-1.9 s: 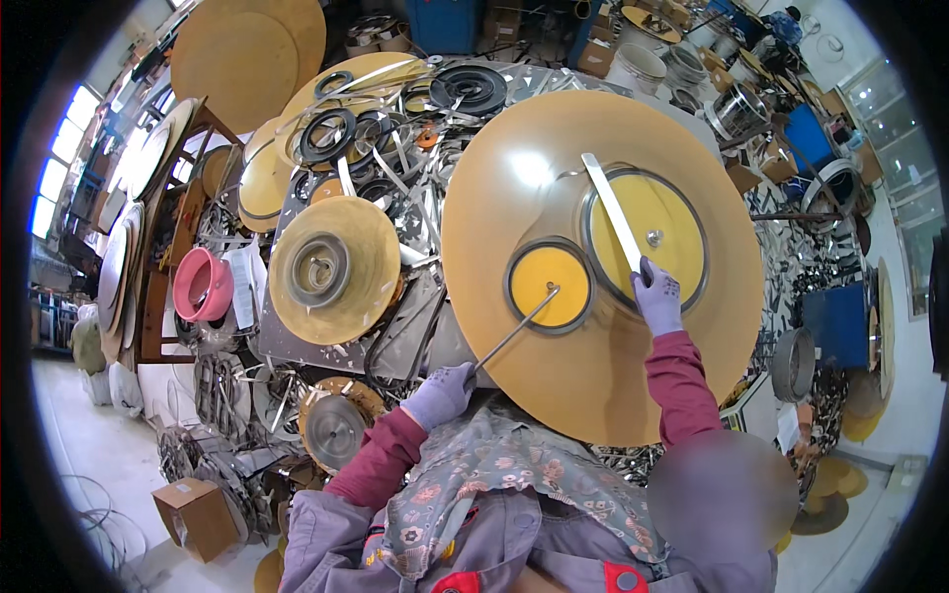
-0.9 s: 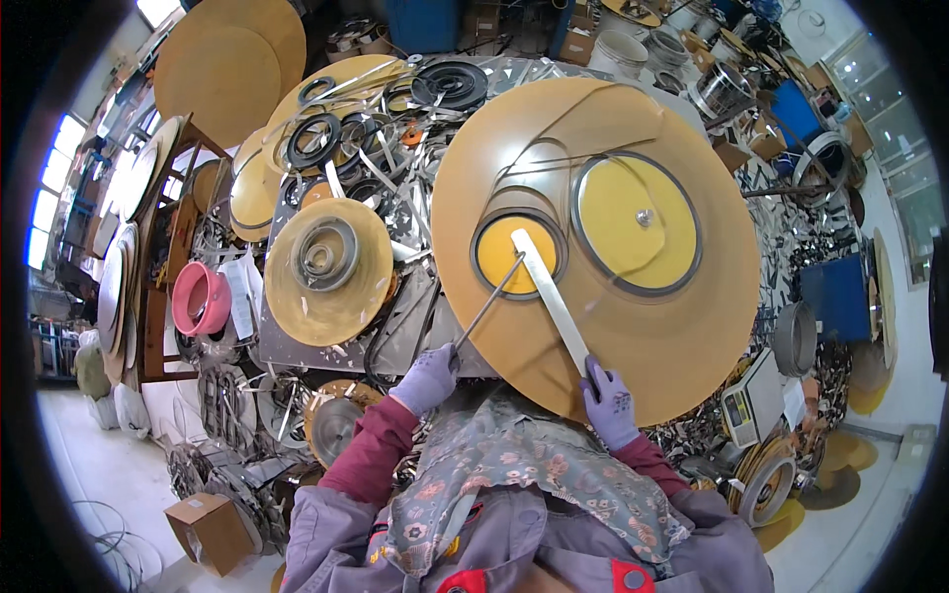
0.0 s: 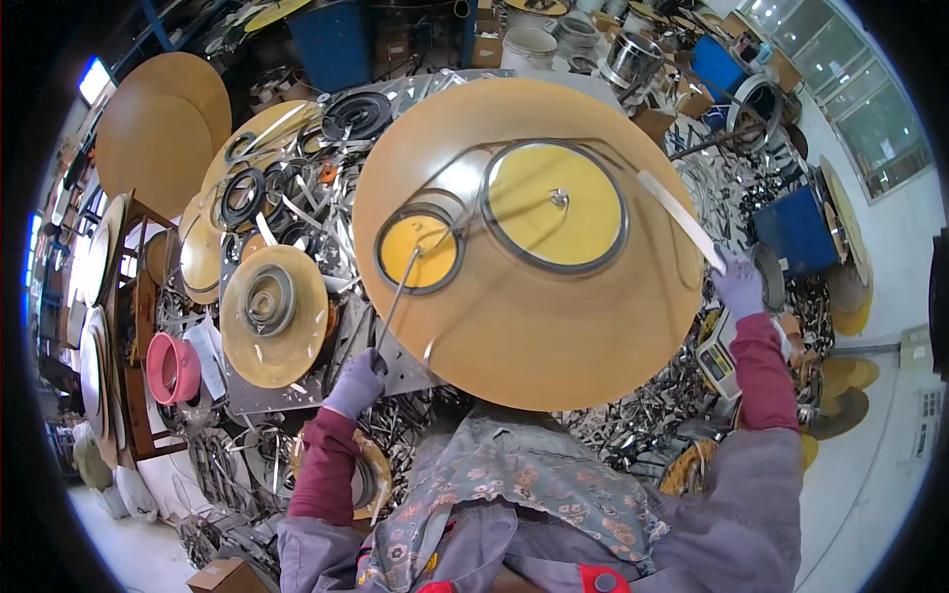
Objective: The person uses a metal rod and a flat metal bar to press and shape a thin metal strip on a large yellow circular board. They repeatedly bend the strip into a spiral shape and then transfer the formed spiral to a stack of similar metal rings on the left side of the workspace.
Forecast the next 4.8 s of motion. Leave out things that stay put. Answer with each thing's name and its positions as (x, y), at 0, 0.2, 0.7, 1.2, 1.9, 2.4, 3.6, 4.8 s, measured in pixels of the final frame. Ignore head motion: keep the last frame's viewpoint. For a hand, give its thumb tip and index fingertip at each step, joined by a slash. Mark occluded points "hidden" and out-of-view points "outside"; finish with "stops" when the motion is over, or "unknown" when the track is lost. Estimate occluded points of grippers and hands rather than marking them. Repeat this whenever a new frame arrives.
hooked metal rod: (394, 305) (386, 304) (394, 301) (388, 339) (408, 367) (451, 342) (426, 295) (442, 184)
flat metal bar: (682, 221) (705, 230) (653, 275) (583, 331) (532, 171) (524, 187) hidden (641, 213)
small yellow disc: (418, 251) (411, 250) (419, 249) (413, 283) (431, 311) (475, 292) (449, 245) (433, 162)
thin loop of coiled metal strip: (420, 246) (412, 249) (418, 247) (411, 279) (427, 309) (470, 289) (447, 243) (508, 131)
left hand: (380, 369)/(378, 364) (371, 367)/(369, 366) (381, 367)/(378, 364) (375, 404)/(372, 401) (395, 433)/(394, 429) (418, 402)/(416, 399) (410, 356)/(409, 351) (436, 230)/(436, 239)
right hand: (716, 272)/(722, 251) (746, 256)/(747, 238) (739, 305)/(739, 315) (644, 400)/(636, 390) (553, 227)/(558, 212) (551, 240)/(556, 222) (712, 361)/(718, 350) (652, 277)/(661, 259)

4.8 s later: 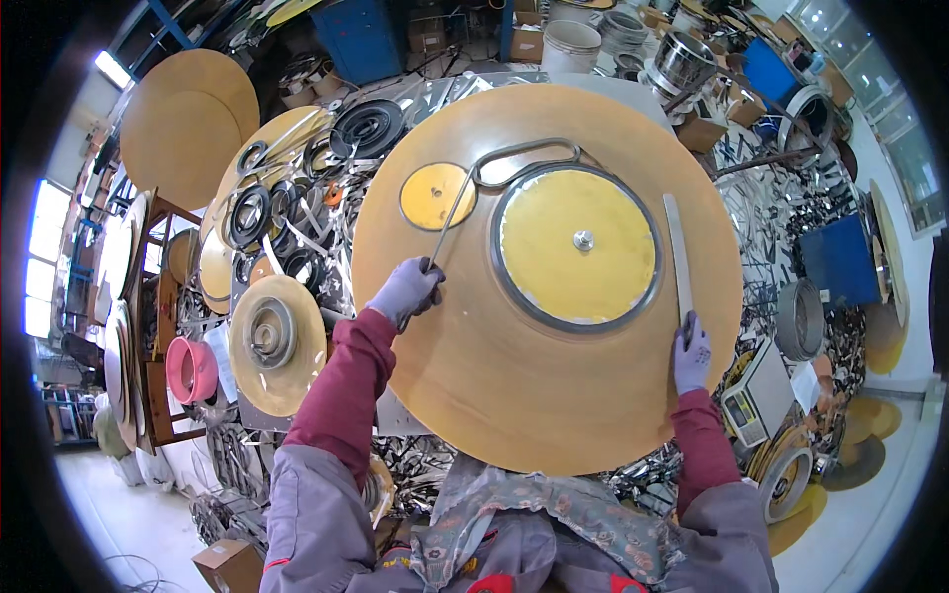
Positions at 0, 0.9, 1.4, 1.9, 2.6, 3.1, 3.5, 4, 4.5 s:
hooked metal rod: (449, 219) (384, 255) (485, 284) (400, 317) (355, 329) (361, 258) (425, 239) (398, 304) (438, 354)
flat metal bar: (679, 258) (633, 151) stops
small yellow disc: (437, 196) (497, 377) (536, 422) (549, 438) (453, 314) (429, 292) (451, 285) (443, 287) (447, 297)
thin loop of coiled metal strip: (525, 162) (430, 298) (430, 298) (430, 298) (430, 298) (431, 294) (448, 286) (441, 289) (447, 298)
left hand: (439, 274)/(440, 282) (388, 325)/(387, 319) (450, 349)/(449, 324) (412, 401)/(414, 387) (397, 393)/(392, 383) (399, 318)/(386, 310) (420, 309)/(407, 302) (407, 375)/(410, 364) (426, 415)/(428, 407)
right hand: (681, 332)/(694, 313) (563, 375)/(554, 342) (541, 443)/(518, 403) (566, 433)/(558, 396) (505, 333)/(482, 317) (462, 326)/(443, 311) (477, 308)/(471, 298) (481, 316)/(467, 302) (488, 289)/(463, 274)

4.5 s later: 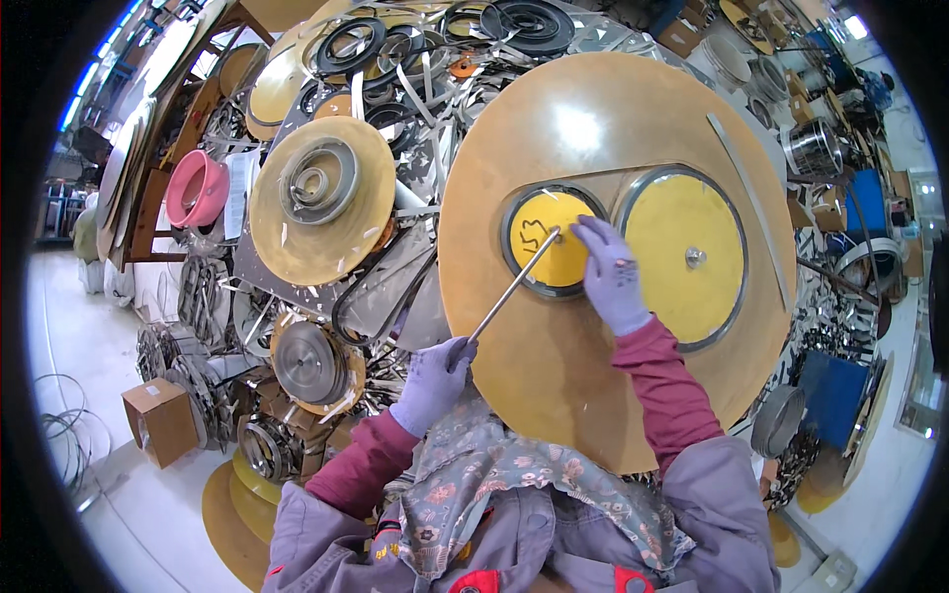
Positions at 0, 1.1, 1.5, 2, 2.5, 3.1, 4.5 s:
silver metal strip coil: (319, 181) (319, 181) (319, 181) (319, 181) (318, 188) (309, 80) (301, 96)
dark round metal strip coil: (350, 44) (350, 44) (350, 44) (350, 44) (350, 44) (338, 27) (322, 210)
left hand: (469, 351)/(471, 341) (474, 537)/(467, 531) (442, 528)/(424, 524) (315, 444)/(295, 425) (311, 260)/(322, 230) (295, 108)/(306, 92) (293, 239)/(282, 219)
right hand: (599, 254)/(584, 226) (743, 290)/(751, 281) (530, 327)/(525, 302) (463, 203)/(462, 189) (395, 87)/(383, 80) (349, 72)/(350, 50) (338, 174)/(346, 167)

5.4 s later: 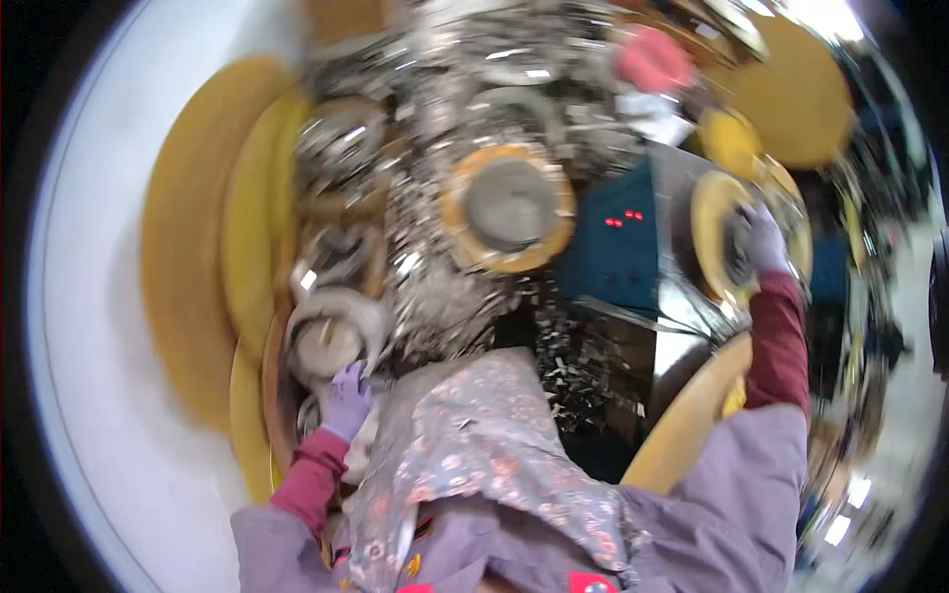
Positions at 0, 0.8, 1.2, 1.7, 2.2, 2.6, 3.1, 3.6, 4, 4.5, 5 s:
oblong grey metal strip coil: (328, 344) (329, 338) (328, 332) (326, 331) (326, 331) (327, 331) (326, 331) (320, 332) (288, 358) (446, 392) (783, 331)
left hand: (369, 382)/(366, 364) (357, 402)/(346, 387) (359, 384)/(338, 362) (362, 390)/(349, 363) (361, 389)/(348, 363) (362, 391)/(347, 365) (361, 390)/(346, 365) (361, 392)/(348, 371) (345, 393)/(379, 390) (365, 347)/(378, 332) (322, 304)/(322, 266)
right hand: (745, 222)/(737, 204) (351, 363)/(342, 359) (348, 351)/(345, 336) (345, 349)/(348, 337) (345, 350)/(347, 337) (345, 346)/(345, 335) (330, 349)/(324, 338) (327, 361)/(327, 354) (298, 355)/(300, 346) (538, 401)/(517, 362) (813, 327)/(794, 307)

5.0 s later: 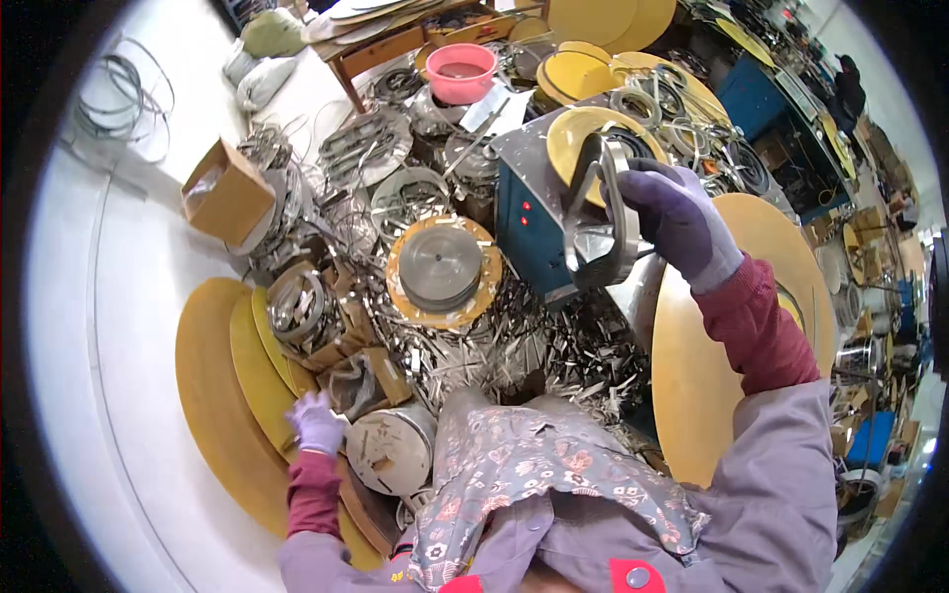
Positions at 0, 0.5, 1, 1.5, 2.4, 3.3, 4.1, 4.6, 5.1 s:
oblong grey metal strip coil: (601, 211) (642, 110) (623, 121) (623, 164) (611, 164) (609, 160) (624, 145) (625, 155) (612, 173)
left hand: (340, 423)/(326, 399) (621, 176)/(620, 140) (595, 132)/(611, 123) (603, 193)/(612, 190) (575, 204)/(591, 202) (564, 202)/(586, 187) (672, 212)/(700, 195) (592, 140)/(595, 122) (569, 152)/(567, 135)
right hand: (630, 178)/(607, 177) (692, 76)/(677, 63) (681, 132)/(668, 126) (681, 179)/(667, 179) (635, 221)/(622, 205) (764, 158)/(756, 148) (830, 475)/(829, 473) (674, 176)/(673, 171) (666, 180)/(663, 181)

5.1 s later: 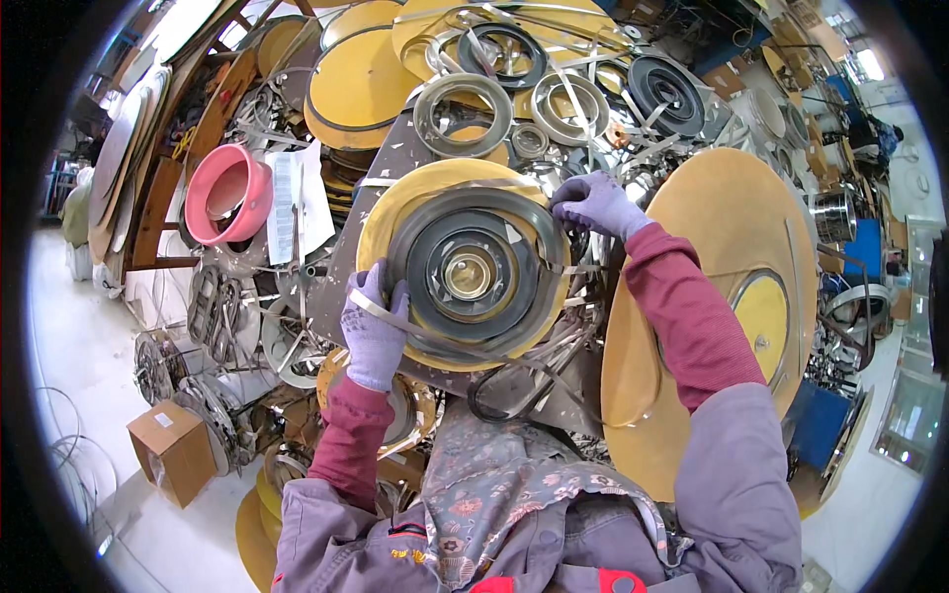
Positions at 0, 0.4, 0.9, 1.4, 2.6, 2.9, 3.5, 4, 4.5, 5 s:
oblong grey metal strip coil: (477, 274) (476, 273) (475, 275) (475, 275) (475, 275) (469, 276) (478, 272) (488, 284) (537, 301) (627, 288)
left hand: (403, 290)/(384, 264) (402, 287)/(383, 259) (313, 366)/(306, 352) (340, 430)/(333, 429) (358, 298)/(354, 276) (396, 272)/(388, 252) (426, 209)/(410, 206) (546, 199)/(517, 184) (520, 191)/(498, 185) (754, 176)/(743, 166)
right hand: (559, 210)/(555, 206) (560, 209)/(557, 201) (568, 159)/(568, 149) (574, 267)/(584, 237) (479, 239)/(466, 227) (716, 48)/(694, 10) (549, 326)/(532, 307) (764, 561)/(767, 563) (807, 405)/(820, 399) (802, 343)/(808, 334)

